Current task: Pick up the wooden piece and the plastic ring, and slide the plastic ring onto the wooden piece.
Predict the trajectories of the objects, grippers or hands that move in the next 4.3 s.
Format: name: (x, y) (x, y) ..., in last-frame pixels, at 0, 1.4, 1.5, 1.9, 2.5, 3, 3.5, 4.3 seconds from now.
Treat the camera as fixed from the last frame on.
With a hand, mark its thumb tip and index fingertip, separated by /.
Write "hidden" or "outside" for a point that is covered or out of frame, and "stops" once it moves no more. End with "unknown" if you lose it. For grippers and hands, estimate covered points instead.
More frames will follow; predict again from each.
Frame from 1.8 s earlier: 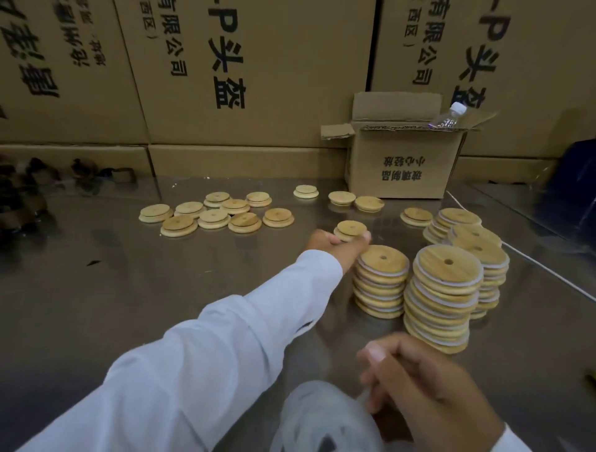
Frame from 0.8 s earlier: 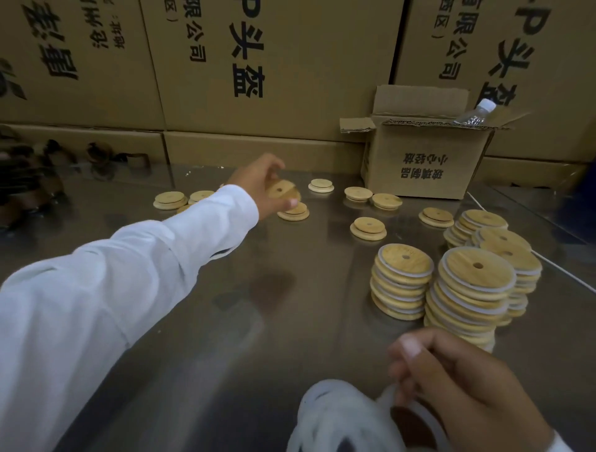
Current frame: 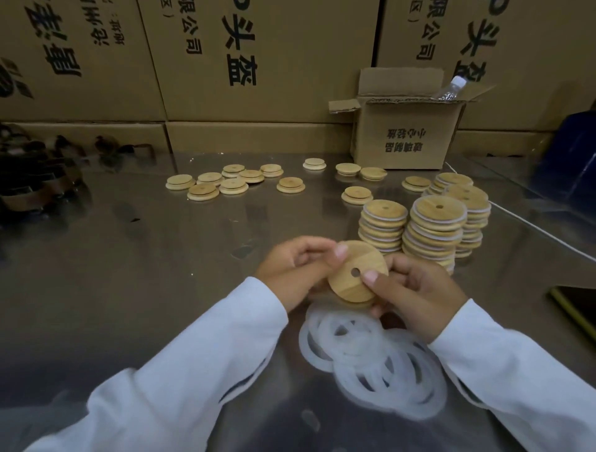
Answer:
round bamboo lid with hole: (357, 271) (340, 283) (342, 286) (348, 289) (347, 288) (349, 284) (347, 288) (339, 280)
left hand: (350, 257)/(345, 247) (331, 259)/(341, 269) (332, 259)/(347, 268) (346, 280)/(356, 270) (340, 272)/(357, 262) (343, 272)/(355, 261) (346, 274)/(357, 262) (337, 264)/(349, 256)
right hand: (362, 275)/(356, 282) (359, 259)/(366, 257) (360, 260)/(367, 259) (359, 258)/(366, 251) (359, 265)/(359, 263) (370, 255)/(372, 259) (374, 254)/(373, 256) (374, 256)/(371, 264)

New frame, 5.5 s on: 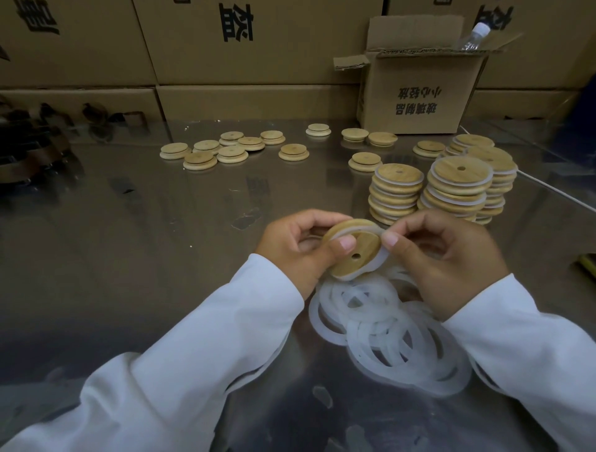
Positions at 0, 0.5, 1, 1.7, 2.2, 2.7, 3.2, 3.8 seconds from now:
round bamboo lid with hole: (354, 249) (348, 243) (347, 241) (354, 240) (351, 235) (350, 231) (358, 251) (347, 239)
translucent plastic ring: (359, 253) (353, 245) (351, 243) (358, 241) (355, 236) (354, 232) (360, 253) (351, 241)
left hand: (355, 241)/(359, 223) (341, 229)/(349, 213) (343, 228)/(348, 211) (352, 232)/(344, 217) (351, 223)/(343, 210) (341, 224)/(337, 209) (353, 236)/(355, 216) (344, 226)/(360, 207)
right hand: (378, 233)/(383, 238) (375, 231)/(379, 236) (373, 232)/(379, 238) (378, 228)/(379, 235) (380, 224)/(384, 235) (372, 225)/(384, 217) (372, 229)/(377, 232) (374, 227)/(382, 234)

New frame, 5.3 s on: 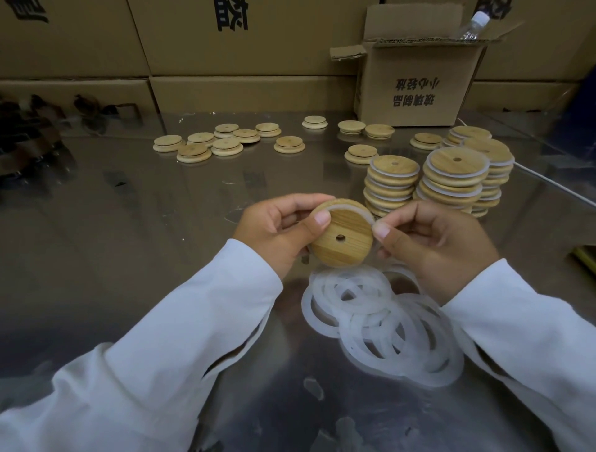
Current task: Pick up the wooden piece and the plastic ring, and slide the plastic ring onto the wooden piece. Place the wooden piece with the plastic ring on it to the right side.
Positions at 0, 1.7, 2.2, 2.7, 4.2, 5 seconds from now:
round bamboo lid with hole: (341, 234) (397, 157) stops
translucent plastic ring: (344, 233) (397, 159) stops
round bamboo lid with hole: (289, 144) (289, 144) (292, 143) (305, 120) (331, 218) (367, 251)
translucent plastic ring: hidden hidden hidden hidden (350, 289) (376, 240)
left hand: (343, 218)/(342, 200) (365, 134)/(355, 150) (302, 138)/(286, 129) (312, 124)/(300, 105) (326, 198)/(339, 200) (360, 229)/(373, 234)
right hand: (367, 226)/(372, 230) (347, 248)/(359, 213) (379, 213)/(373, 249) (394, 221)/(355, 242) (352, 265)/(362, 265) (387, 217)/(393, 224)

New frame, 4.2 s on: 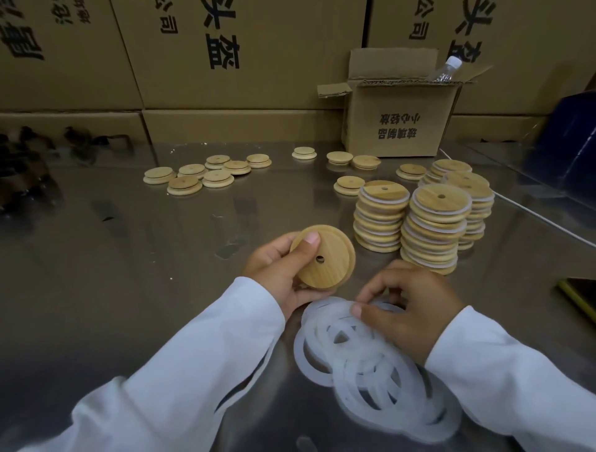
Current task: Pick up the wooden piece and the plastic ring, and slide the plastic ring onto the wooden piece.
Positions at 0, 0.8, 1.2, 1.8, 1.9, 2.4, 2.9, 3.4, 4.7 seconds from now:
round bamboo lid with hole: (322, 257) (359, 291) (360, 289) (356, 276) (357, 278) (352, 273) (356, 269) (349, 275) (356, 259)
translucent plastic ring: (343, 331) (367, 279) (362, 277) (358, 271) (360, 271) (357, 264) (357, 262) (348, 268) (357, 259)
left hand: (317, 239)/(329, 238) (351, 268)/(364, 272) (345, 262)/(366, 264) (337, 251)/(361, 247) (337, 251)/(361, 251) (332, 243)/(354, 239) (336, 243)/(355, 240) (348, 266)/(352, 245) (349, 264)/(343, 244)
right hand: (344, 304)/(354, 305) (377, 256)/(383, 265) (375, 252)/(377, 258) (376, 250)/(376, 255) (376, 249)/(376, 256) (378, 246)/(380, 255) (375, 250)/(379, 252) (374, 256)/(375, 266) (376, 254)/(385, 262)

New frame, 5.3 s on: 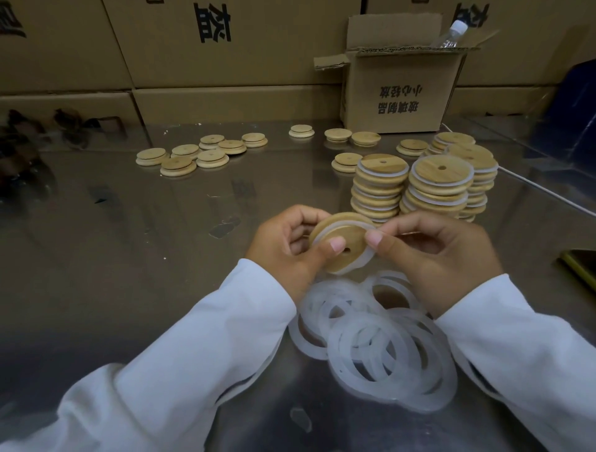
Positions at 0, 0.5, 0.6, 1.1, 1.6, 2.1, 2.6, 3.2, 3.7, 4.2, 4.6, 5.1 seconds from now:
round bamboo lid with hole: (344, 244) (337, 231) (340, 233) (347, 245) (345, 242) (342, 238) (345, 236) (346, 226) (346, 229) (340, 220) stops
translucent plastic ring: (346, 247) (340, 234) (342, 237) (351, 246) (350, 244) (345, 241) (348, 238) (350, 229) (350, 232) (342, 222) stops
left hand: (347, 242)/(343, 224) (343, 225)/(333, 208) (350, 236)/(335, 216) (347, 240)/(336, 233) (342, 235)/(335, 227) (334, 231)/(331, 221) (342, 236)/(331, 225) (344, 232)/(332, 216) (342, 236)/(333, 219) (330, 224)/(326, 209) stops
right hand: (364, 231)/(370, 231) (372, 229)/(371, 233) (366, 230)/(374, 231) (375, 224)/(378, 235) (377, 230)/(380, 243) (372, 229)/(378, 241) (368, 232)/(374, 238) (373, 229)/(379, 241) (375, 232)/(379, 243) (373, 221)/(371, 230) (356, 238)/(361, 248) (356, 242)/(364, 254)

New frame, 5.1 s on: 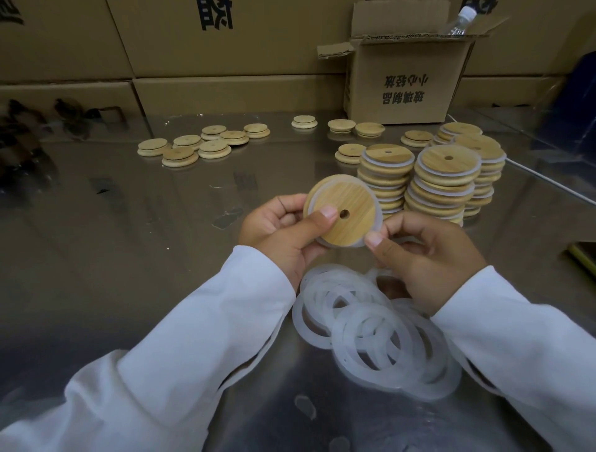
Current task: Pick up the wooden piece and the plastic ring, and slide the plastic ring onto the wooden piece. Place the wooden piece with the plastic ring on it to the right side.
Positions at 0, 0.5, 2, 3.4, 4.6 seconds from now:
round bamboo lid with hole: (343, 212) (340, 211) (330, 211) (391, 130) (379, 133)
translucent plastic ring: (346, 213) (341, 213) (331, 214) (392, 133) (379, 136)
left hand: (334, 210)/(328, 199) (326, 210)/(328, 200) (346, 224)/(323, 202) (391, 127)/(357, 137) (204, 158)/(177, 160)
right hand: (360, 232)/(369, 244) (357, 232)/(363, 242) (355, 230)/(363, 180) (351, 247)/(366, 254) (346, 255)/(350, 221)

